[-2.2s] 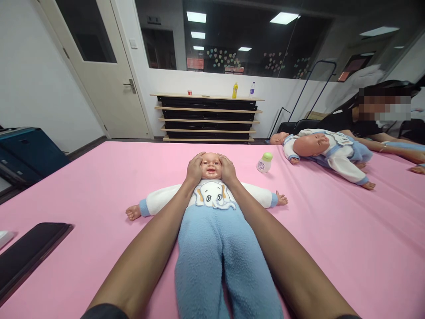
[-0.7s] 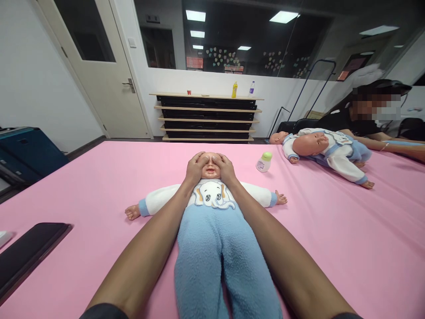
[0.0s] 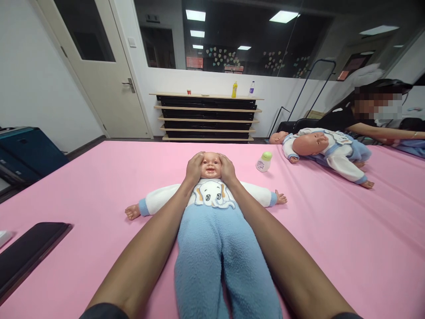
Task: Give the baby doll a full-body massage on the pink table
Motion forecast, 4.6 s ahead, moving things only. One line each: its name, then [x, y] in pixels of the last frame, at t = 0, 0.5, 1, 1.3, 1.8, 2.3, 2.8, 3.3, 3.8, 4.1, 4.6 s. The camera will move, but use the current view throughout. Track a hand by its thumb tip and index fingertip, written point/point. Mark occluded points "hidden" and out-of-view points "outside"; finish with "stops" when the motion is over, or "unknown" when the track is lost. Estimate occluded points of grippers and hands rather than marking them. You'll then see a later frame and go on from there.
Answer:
left hand: [203, 156]/[207, 153] [203, 157]/[207, 153] [206, 157]/[206, 152] [201, 157]/[207, 152] [200, 158]/[205, 154] [200, 162]/[205, 162] [210, 177]/[201, 156] stops
right hand: [221, 156]/[216, 154] [220, 156]/[216, 154] [215, 157]/[215, 154] [221, 156]/[216, 154] [208, 176]/[222, 154] [213, 173]/[223, 157] stops

